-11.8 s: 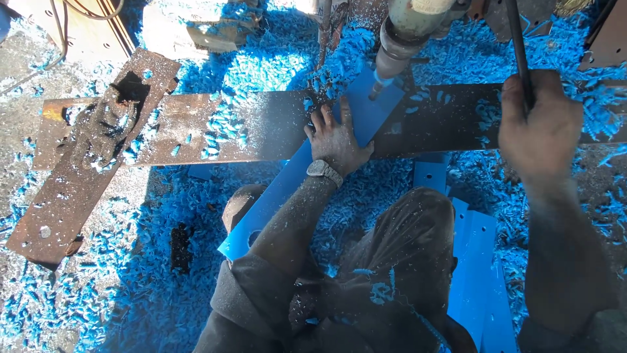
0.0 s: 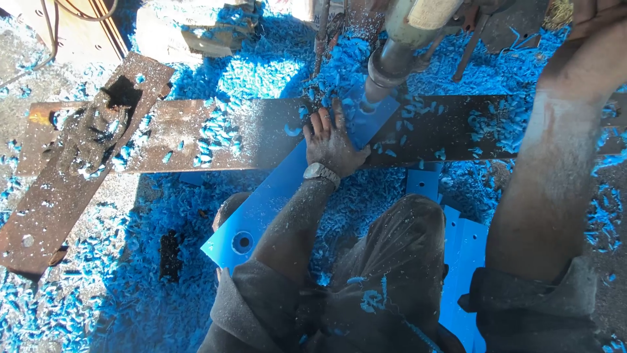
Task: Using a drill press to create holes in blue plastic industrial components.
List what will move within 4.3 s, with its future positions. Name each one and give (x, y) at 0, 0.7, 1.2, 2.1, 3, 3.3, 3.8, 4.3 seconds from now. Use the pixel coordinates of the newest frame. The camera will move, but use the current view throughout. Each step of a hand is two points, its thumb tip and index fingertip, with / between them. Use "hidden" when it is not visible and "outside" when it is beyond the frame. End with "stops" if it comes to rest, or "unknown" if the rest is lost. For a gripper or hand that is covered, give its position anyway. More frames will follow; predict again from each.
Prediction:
drill press feed handle: hidden (467, 46) (496, 34) (563, 4) (550, 7) (545, 14) (546, 15) (538, 21)

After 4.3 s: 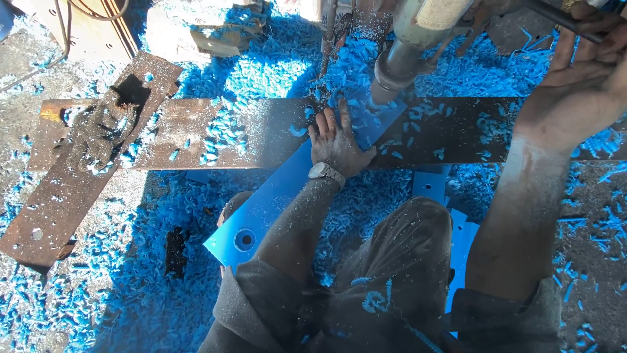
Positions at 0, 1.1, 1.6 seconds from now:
drill press feed handle: (560, 18) (548, 13) (552, 14)
right hand: outside/(609, 28) (614, 77)/(594, 26) (620, 97)/(596, 36)

